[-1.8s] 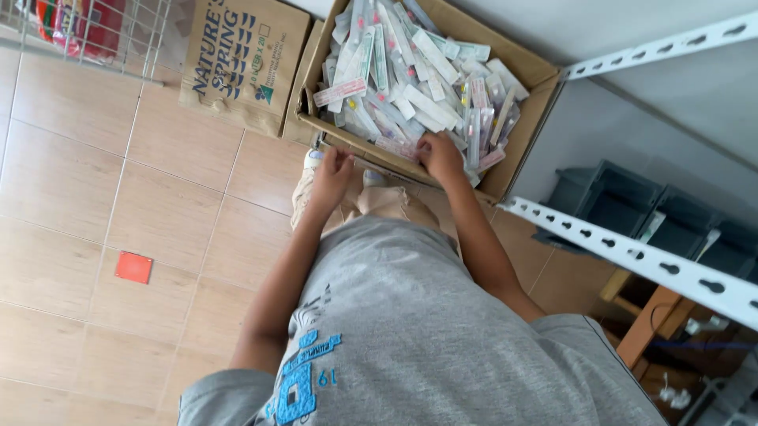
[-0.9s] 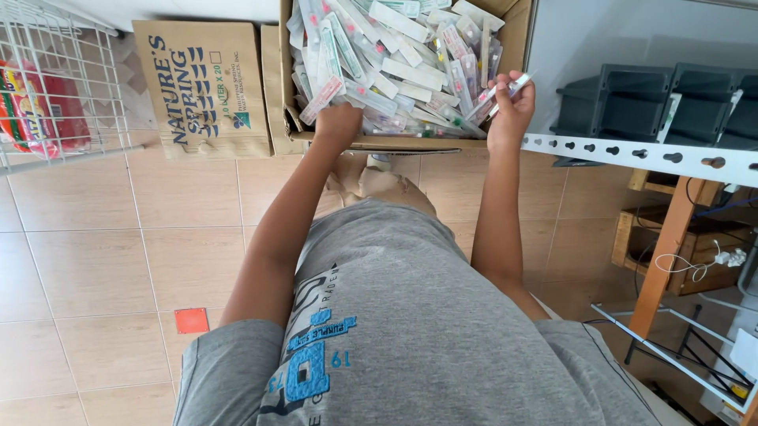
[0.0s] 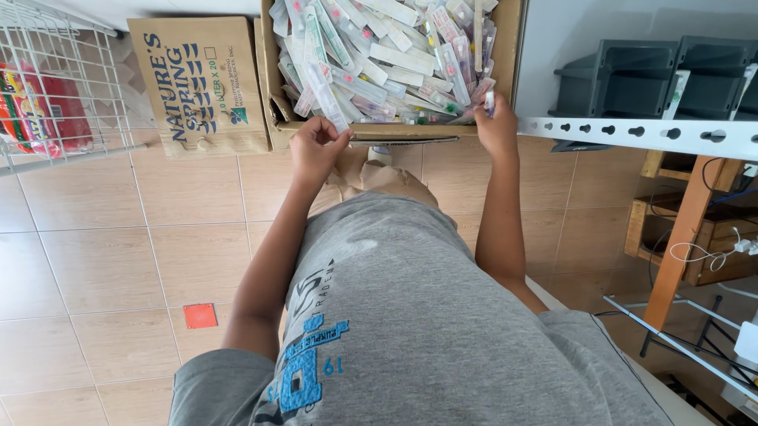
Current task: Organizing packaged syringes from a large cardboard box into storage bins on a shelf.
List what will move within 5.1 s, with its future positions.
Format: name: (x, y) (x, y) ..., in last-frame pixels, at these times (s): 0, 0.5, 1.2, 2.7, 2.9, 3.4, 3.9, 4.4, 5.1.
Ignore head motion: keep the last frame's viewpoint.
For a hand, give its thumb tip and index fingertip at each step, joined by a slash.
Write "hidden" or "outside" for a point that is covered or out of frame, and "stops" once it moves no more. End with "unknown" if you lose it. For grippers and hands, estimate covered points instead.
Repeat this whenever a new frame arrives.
bunch of packaged syringes with pink and yellow caps: (328, 101) (361, 122) (354, 121) (276, 105) (267, 108) (303, 100) (346, 104) (339, 115) (334, 116)
single clear packaged syringe: (489, 101) (506, 85) (479, 97) (281, 97) (275, 102) hidden hidden hidden hidden
syringe packet with green print: hidden (453, 91) (426, 111) hidden hidden hidden hidden hidden hidden
left hand: (347, 131)/(335, 136) (345, 136)/(343, 128) (372, 151)/(365, 133) (296, 128)/(289, 117) (289, 130)/(281, 122) (320, 128)/(315, 114) (352, 135)/(347, 132) (348, 142)/(341, 117) (355, 139)/(319, 101)
right hand: (481, 104)/(488, 95) (488, 84)/(493, 82) (467, 87)/(463, 82) (385, 50)/(384, 51) (319, 94)/(333, 63) (355, 101)/(364, 79) (344, 116)/(348, 88) (344, 132)/(343, 103) (342, 129)/(345, 100)

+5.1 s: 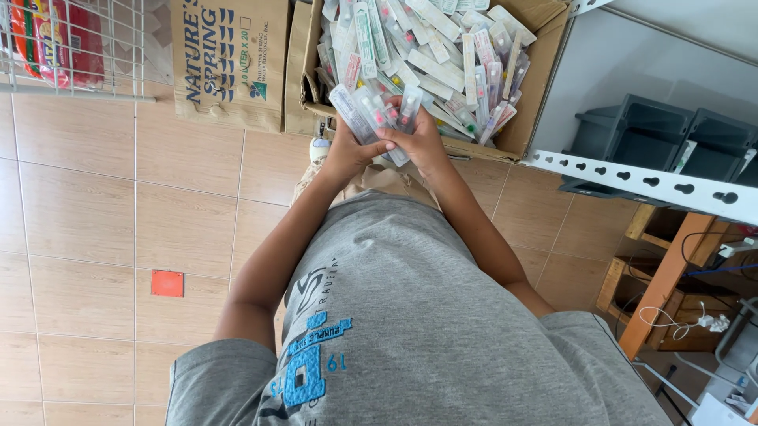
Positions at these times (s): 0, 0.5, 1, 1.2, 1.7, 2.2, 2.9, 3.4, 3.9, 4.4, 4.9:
bunch of packaged syringes with pink and yellow caps: (374, 116) (373, 113) (338, 112) (321, 110) (315, 104) (314, 103) (309, 102) (317, 104) (313, 107) stops
bunch of packaged syringes with pink caps: hidden hidden hidden (406, 22) (385, 22) (386, 37) (382, 17) (396, 35) (375, 30) (375, 56) (363, 31)
left hand: (391, 143)/(362, 98) (368, 119)/(364, 88) (352, 122)/(332, 92) (338, 123)/(313, 88) (332, 113)/(306, 82) (331, 111)/(306, 81) (327, 110)/(304, 83) (334, 112)/(312, 84) (328, 112)/(308, 89) stops
right hand: (381, 130)/(388, 103) (389, 97)/(376, 93) (389, 39)/(400, 10) (399, 34)/(406, 15) (374, 35)/(389, 13) (381, 29)/(377, 27) (377, 40)/(391, 2) (394, 63)/(399, 29) (375, 49)/(382, 26) (385, 62)/(381, 47) (361, 54)/(372, 27)

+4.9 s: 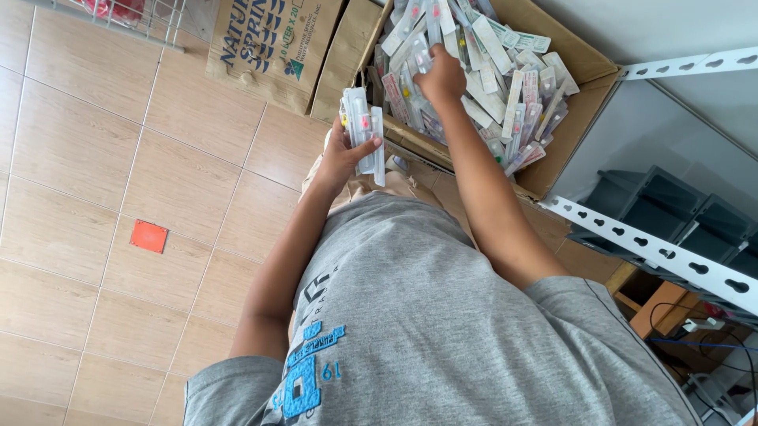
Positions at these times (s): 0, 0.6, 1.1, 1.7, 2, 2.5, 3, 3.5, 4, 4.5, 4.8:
bunch of packaged syringes with pink and yellow caps: (362, 131) (366, 130) (360, 130) (352, 125) (356, 120) (355, 118) (353, 117) (347, 120) (341, 121) stops
bunch of packaged syringes with pink caps: (423, 57) (482, 83) (440, 60) (437, 16) (458, 7) (436, 51) (443, 12) (428, 35) (438, 17) (434, 32) (446, 19)
left hand: (377, 141)/(361, 111) (380, 138)/(364, 109) (375, 137)/(358, 110) (367, 132)/(347, 104) (371, 128)/(351, 101) (371, 126)/(350, 97) (368, 122)/(345, 94) (361, 127)/(340, 99) (356, 127)/(334, 101) stops
right hand: (415, 78)/(432, 55) (476, 66)/(479, 61) (436, 80)/(454, 52) (423, 36)/(455, 4) (450, 26)/outside (451, 43)/(427, 35) (443, 37)/(446, 4) (436, 18)/(428, 14) (457, 23)/outside (454, 27)/(448, 8) (465, 39)/(466, 9)

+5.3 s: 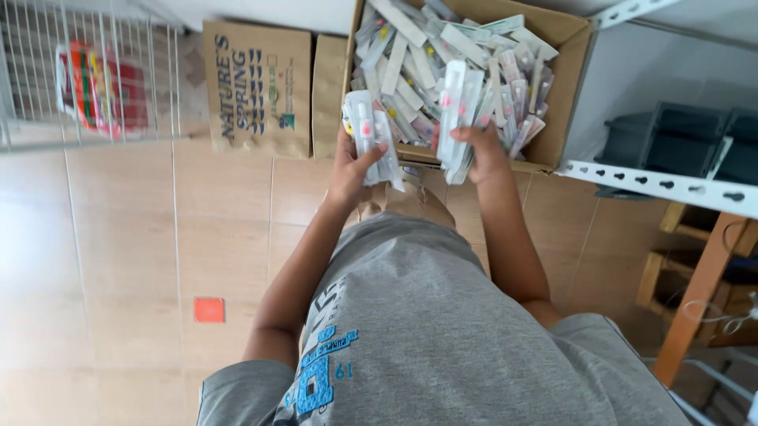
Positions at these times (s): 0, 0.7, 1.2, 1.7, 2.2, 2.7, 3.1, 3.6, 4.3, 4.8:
bunch of packaged syringes with pink and yellow caps: (371, 137) (530, 217) (631, 273) (651, 239) (639, 169) (624, 121) (632, 128) (639, 127) (669, 179) (642, 172)
bunch of packaged syringes with pink caps: (458, 118) (580, 243) (654, 315) (658, 284) (681, 218) (698, 232) (712, 228) (713, 206) (683, 183) (672, 125)
left hand: (384, 149)/(364, 118) (540, 240)/(531, 194) (639, 300)/(632, 261) (661, 260)/(650, 230) (653, 187)/(634, 163) (628, 135)/(614, 116) (629, 154)/(621, 124) (652, 142)/(630, 115) (686, 191)/(675, 165) (656, 184)/(640, 160)
right hand: (458, 134)/(447, 110) (557, 253)/(569, 218) (631, 310)/(650, 300) (640, 283)/(657, 272) (667, 214)/(675, 205) (685, 232)/(697, 214) (705, 226)/(706, 210) (706, 203)/(709, 189) (682, 177)/(669, 166) (673, 114)/(688, 100)

